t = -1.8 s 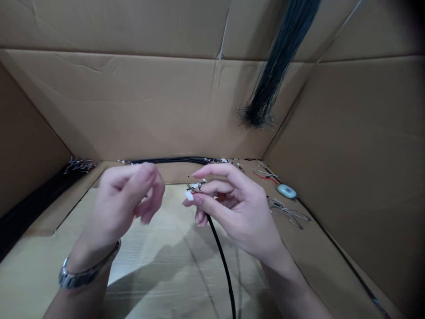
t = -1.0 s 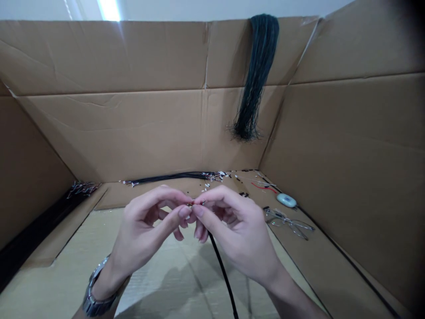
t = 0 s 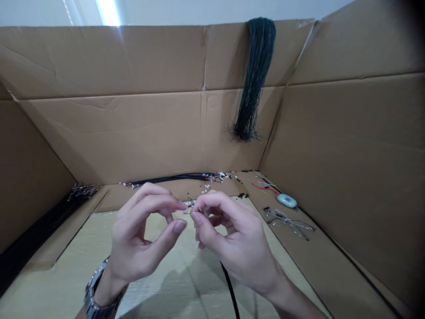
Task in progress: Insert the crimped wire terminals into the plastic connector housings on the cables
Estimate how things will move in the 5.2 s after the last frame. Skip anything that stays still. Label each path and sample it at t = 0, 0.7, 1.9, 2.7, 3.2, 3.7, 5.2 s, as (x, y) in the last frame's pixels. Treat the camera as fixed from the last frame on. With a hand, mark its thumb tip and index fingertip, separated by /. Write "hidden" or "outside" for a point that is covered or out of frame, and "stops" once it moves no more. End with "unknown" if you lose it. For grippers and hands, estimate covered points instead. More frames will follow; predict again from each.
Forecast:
black cable with white connector: (225, 271) (226, 296) (233, 306) (211, 265) (220, 265) (216, 264) (217, 263)
left hand: (179, 215)/(185, 211) (179, 211)/(180, 237) (183, 219)/(184, 247) (178, 209)/(182, 236) (196, 220)/(190, 248) (191, 210)/(190, 203) (188, 207)/(191, 198)
right hand: (191, 214)/(192, 218) (189, 232)/(188, 237) (199, 234)/(190, 238) (190, 212)/(190, 206) (196, 204)/(200, 213) (191, 206)/(194, 213) (193, 201)/(194, 214)

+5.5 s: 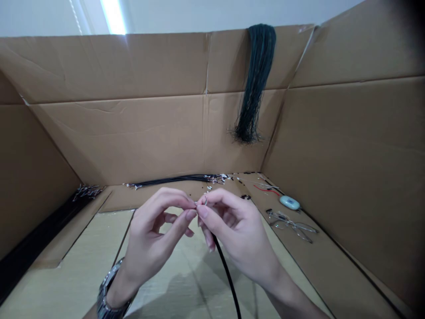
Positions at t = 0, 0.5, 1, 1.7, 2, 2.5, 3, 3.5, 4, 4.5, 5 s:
black cable with white connector: (224, 261) (227, 271) (234, 296) (250, 314) (242, 305) (217, 269) (213, 270) (217, 272) (229, 284) (229, 290) (233, 295)
left hand: (191, 213)/(196, 210) (192, 214)/(199, 231) (189, 223)/(192, 239) (194, 226)/(194, 244) (193, 225)/(195, 241) (188, 207)/(190, 223) (188, 213)/(192, 205) (184, 214)/(191, 215) (188, 219)/(188, 244) (184, 216)/(193, 242) (191, 225)/(194, 249)
right hand: (196, 205)/(198, 213) (197, 212)/(200, 220) (207, 229)/(200, 236) (208, 234)/(201, 242) (205, 232)/(197, 236) (200, 211)/(195, 212) (199, 214)/(191, 219) (192, 218)/(195, 219) (198, 221)/(199, 226) (203, 227)/(202, 235) (204, 228)/(200, 232)

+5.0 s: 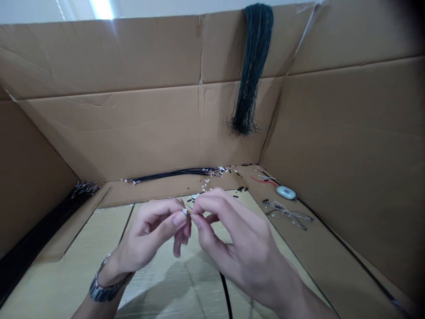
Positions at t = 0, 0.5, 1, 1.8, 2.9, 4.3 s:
black cable with white connector: (223, 279) (226, 283) (224, 279) (220, 269) (221, 268) (210, 258)
left hand: (184, 216)/(187, 238) (185, 219)/(188, 244) (189, 218)/(195, 235) (187, 214)/(195, 236) (189, 219)/(196, 240) (182, 200)/(191, 219)
right hand: (195, 218)/(191, 222) (197, 218)/(191, 225) (197, 216)/(193, 222) (197, 218)/(195, 226) (202, 219)/(200, 230) (193, 193)/(192, 199)

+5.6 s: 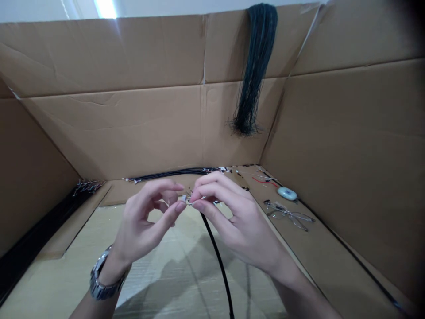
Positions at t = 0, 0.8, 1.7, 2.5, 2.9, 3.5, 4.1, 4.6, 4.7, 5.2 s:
black cable with white connector: (218, 254) (216, 258) (209, 258) (208, 255) (209, 259) (212, 277) (213, 279) (212, 271) stops
left hand: (182, 205)/(185, 193) (179, 205)/(187, 201) (178, 202)/(182, 202) (184, 200)/(187, 202) (178, 204)/(181, 202) (175, 217)/(179, 214) (173, 207)/(175, 228) (184, 217)/(187, 240) (185, 218)/(189, 240) (189, 220)/(191, 245)
right hand: (194, 200)/(191, 210) (192, 205)/(188, 211) (188, 201)/(183, 204) (191, 199)/(192, 206) (188, 201)/(190, 209) (196, 216)/(193, 230) (193, 218)/(191, 231) (198, 226)/(201, 243) (198, 225)/(203, 243) (201, 221)/(209, 241)

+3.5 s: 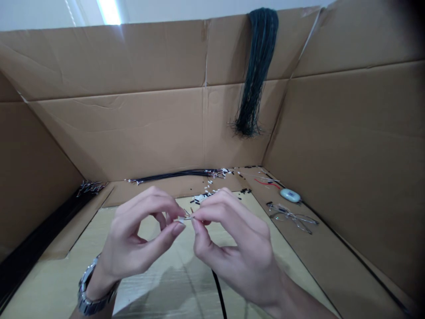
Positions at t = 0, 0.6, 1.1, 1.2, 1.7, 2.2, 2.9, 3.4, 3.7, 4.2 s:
left hand: (179, 218)/(183, 215) (177, 208)/(178, 229) (187, 218)/(190, 241) (189, 219)/(192, 241) (192, 221)/(194, 246) (190, 223)/(198, 216) (190, 217)/(183, 233) (192, 214)/(180, 231) (194, 214)/(185, 231) (194, 210)/(179, 227)
right hand: (199, 217)/(196, 230) (196, 219)/(194, 232) (201, 227)/(204, 244) (201, 226)/(206, 244) (204, 222)/(212, 242) (206, 226)/(209, 237) (211, 221)/(204, 234) (206, 223)/(200, 234) (207, 219)/(204, 229) (204, 223)/(200, 234)

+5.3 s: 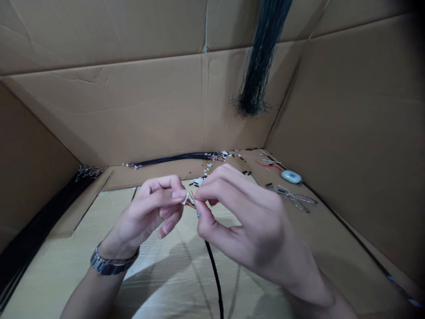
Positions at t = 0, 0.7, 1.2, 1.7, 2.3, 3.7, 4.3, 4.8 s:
black cable with white connector: (211, 255) (214, 255) (215, 251) (212, 247) (213, 251) (214, 248) (200, 237) (197, 235)
left hand: (188, 191)/(174, 206) (191, 193)/(176, 210) (188, 185)/(183, 203) (184, 188)/(185, 198) (178, 193)/(185, 192) (173, 197)/(174, 194) (177, 168)/(177, 171) (171, 168)/(179, 166)
right hand: (201, 198)/(195, 211) (202, 196)/(195, 212) (200, 190)/(198, 204) (196, 190)/(194, 198) (184, 199)/(188, 200) (187, 195)/(191, 198) (175, 193)/(171, 164) (174, 190)/(170, 148)

